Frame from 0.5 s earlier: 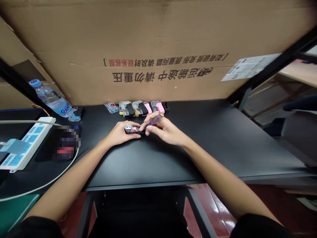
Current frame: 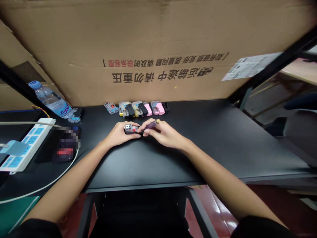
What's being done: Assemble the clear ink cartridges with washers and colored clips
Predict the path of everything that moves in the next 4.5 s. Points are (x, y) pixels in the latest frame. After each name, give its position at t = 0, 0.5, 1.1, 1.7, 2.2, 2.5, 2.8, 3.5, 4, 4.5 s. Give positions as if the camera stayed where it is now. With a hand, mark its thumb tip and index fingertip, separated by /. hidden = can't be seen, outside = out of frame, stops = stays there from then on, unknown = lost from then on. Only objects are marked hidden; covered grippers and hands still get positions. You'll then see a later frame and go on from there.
purple screwdriver: (151, 126) (156, 116) (162, 111) (154, 116) (151, 124) (162, 114) (153, 122) (149, 125) (153, 135) (170, 138)
clear cartridge with red insert: (131, 129) (131, 128) (126, 123) (119, 117) (121, 119) (128, 129) (128, 129) (130, 130) stops
black plastic clip: (141, 132) (143, 129) (140, 124) (131, 118) (133, 120) (140, 130) (140, 133) (141, 138) stops
left hand: (141, 136)/(140, 128) (141, 135)/(139, 126) (137, 129)/(135, 122) (129, 120)/(126, 116) (131, 123)/(128, 118) (136, 136)/(135, 128) (134, 138)/(133, 130) stops
right hand: (144, 130)/(140, 131) (148, 120)/(147, 122) (157, 111)/(152, 114) (150, 117)/(151, 122) (146, 125)/(147, 128) (155, 113)/(155, 120) (146, 121)/(145, 126) (142, 126)/(138, 132) (153, 116)/(149, 124) (166, 137)/(169, 133)

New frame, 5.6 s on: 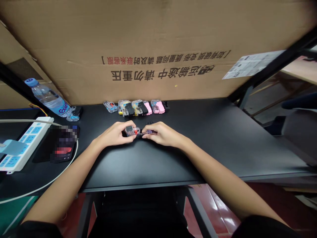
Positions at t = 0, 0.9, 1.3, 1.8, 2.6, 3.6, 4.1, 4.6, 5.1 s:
purple screwdriver: (150, 132) (152, 136) (151, 137) (176, 110) (174, 106) (158, 121) (154, 128) (150, 131) (152, 120)
clear cartridge with red insert: (132, 131) (133, 134) (132, 133) (120, 116) (101, 114) (94, 108) stops
black plastic clip: (141, 135) (141, 137) (141, 135) (164, 109) (170, 107) stops
clear cartridge with red insert: (137, 104) (137, 104) (137, 104) (137, 104) (137, 104) (143, 104) (128, 126) (128, 129) (130, 132)
black plastic clip: (143, 107) (143, 107) (143, 107) (143, 107) (143, 107) (151, 106) (139, 125) (139, 133) (142, 137)
left hand: (134, 137)/(135, 132) (133, 138)/(137, 134) (134, 136)/(135, 133) (125, 121)/(121, 108) (104, 110)/(99, 107) (109, 118)/(111, 108) (136, 128)/(136, 125) (133, 133)/(132, 126) (139, 141)/(137, 133)
right hand: (142, 137)/(142, 138) (144, 133)/(143, 136) (145, 132)/(144, 135) (168, 109)/(168, 111) (171, 105)/(167, 103) (152, 114)/(146, 111) (140, 129)/(144, 127) (143, 136)/(142, 131) (147, 122)/(143, 118)

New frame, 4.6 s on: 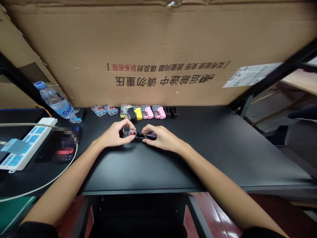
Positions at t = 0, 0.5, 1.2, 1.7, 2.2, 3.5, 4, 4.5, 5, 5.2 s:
purple screwdriver: (152, 136) (154, 124) (156, 120) (153, 128) (157, 128) (155, 130) (156, 132) (155, 133) (154, 131) (156, 129)
clear cartridge with red insert: (129, 132) (131, 135) (132, 135) (133, 136) (135, 138) (135, 138) (134, 136) (134, 135) (133, 133) (133, 132)
black plastic clip: (140, 138) (143, 141) (144, 140) (145, 144) (147, 146) (146, 145) (146, 142) (146, 141) (144, 139) (144, 136)
left hand: (135, 137)/(134, 130) (140, 145)/(138, 137) (140, 144)/(139, 137) (140, 147)/(141, 138) (143, 151)/(144, 141) (143, 150)/(144, 140) (142, 147)/(143, 136) (142, 146)/(143, 135) (142, 143)/(142, 133) (141, 141)/(141, 131)
right hand: (144, 140)/(143, 135) (149, 126)/(145, 123) (158, 116)/(155, 117) (154, 123)/(153, 127) (153, 128)/(156, 127) (153, 125)/(153, 132) (150, 130)/(151, 134) (151, 131)/(150, 135) (145, 135)/(147, 136) (152, 126)/(150, 131)

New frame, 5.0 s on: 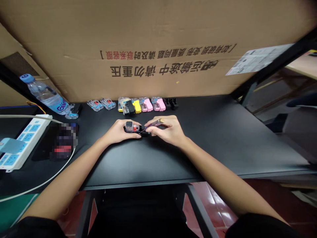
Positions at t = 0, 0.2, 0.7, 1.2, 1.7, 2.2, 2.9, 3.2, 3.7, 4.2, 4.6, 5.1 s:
purple screwdriver: (153, 124) (156, 122) (155, 121) (151, 124) (158, 116) (154, 123) (155, 120) (153, 118) (150, 128) (151, 126) (150, 128) (154, 121)
black plastic clip: (144, 132) (143, 130) (141, 124) (139, 124) (140, 128) (143, 134) (142, 138) (143, 138) (142, 138) (143, 138) (143, 138) (142, 129)
left hand: (141, 137)/(141, 127) (141, 135)/(140, 125) (138, 130)/(136, 122) (136, 128)/(136, 121) (135, 131)/(134, 125) (137, 138)/(138, 130) (135, 142)/(138, 134) (135, 142)/(138, 134) (135, 141)/(138, 134) (135, 141)/(139, 135) (135, 141)/(139, 135) (136, 133)/(137, 126)
right hand: (144, 129)/(146, 130) (151, 119)/(150, 124) (149, 119)/(151, 126) (143, 126)/(142, 127) (151, 116)/(150, 119) (148, 121)/(147, 125) (149, 118)/(150, 124) (150, 116)/(152, 123) (144, 132)/(143, 130) (145, 131)/(146, 130) (146, 129)/(143, 131) (148, 121)/(145, 122)

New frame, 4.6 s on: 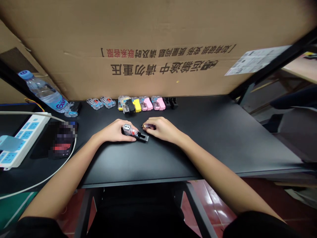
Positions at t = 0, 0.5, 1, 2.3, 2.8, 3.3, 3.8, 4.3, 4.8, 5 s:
purple screwdriver: (150, 126) (154, 119) (148, 130) (152, 132) (157, 124) (153, 128) (153, 127) (153, 126) (156, 124) (165, 115)
clear cartridge with red insert: (130, 130) (130, 123) (131, 124) (134, 129) (133, 122) (133, 123) (133, 123) (134, 121) (129, 117) (125, 115)
black plastic clip: (142, 137) (142, 127) (141, 128) (143, 132) (145, 127) (143, 128) (141, 128) (141, 126) (143, 121) (154, 109)
left hand: (135, 140)/(138, 133) (136, 132)/(136, 125) (133, 132)/(133, 127) (134, 136)/(131, 133) (133, 129)/(134, 127) (133, 129)/(133, 126) (134, 127)/(131, 126) (134, 125)/(130, 124) (130, 122)/(129, 117) (127, 121)/(125, 115)
right hand: (146, 128)/(143, 129) (148, 120)/(145, 121) (142, 131)/(140, 133) (144, 133)/(147, 137) (144, 126)/(144, 127) (141, 131)/(141, 130) (142, 130)/(142, 129) (143, 128)/(142, 126) (145, 125)/(145, 125) (156, 114)/(156, 112)

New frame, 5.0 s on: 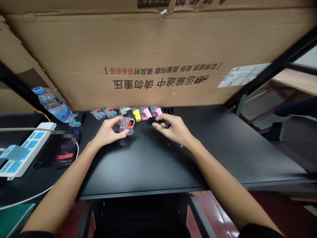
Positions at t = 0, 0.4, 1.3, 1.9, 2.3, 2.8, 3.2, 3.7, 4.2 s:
purple screwdriver: (164, 125) (190, 111) (162, 119) (162, 121) (163, 124) (154, 137) (155, 137) (157, 125) (152, 128)
clear cartridge with red insert: (127, 125) (114, 117) (105, 121) (101, 124) stops
black plastic clip: (152, 121) (183, 111) (175, 113) stops
clear cartridge with black clip: (128, 112) (128, 112) (128, 112) (127, 115) (126, 109) (138, 131) (136, 135) (137, 140) (137, 141)
left hand: (128, 131)/(126, 125) (119, 121)/(116, 108) (110, 124)/(107, 124) (127, 126)/(132, 114) (122, 115)/(127, 107) (138, 134)/(140, 128) (135, 140)/(135, 129) (141, 150)/(139, 136) (141, 151)/(140, 141)
right hand: (155, 124)/(156, 122) (185, 113)/(187, 111) (158, 118)/(154, 117) (158, 121)/(154, 120) (158, 119)/(154, 120) (142, 136)/(140, 128) (146, 142)/(146, 138) (154, 123)/(148, 126) (154, 126)/(148, 125)

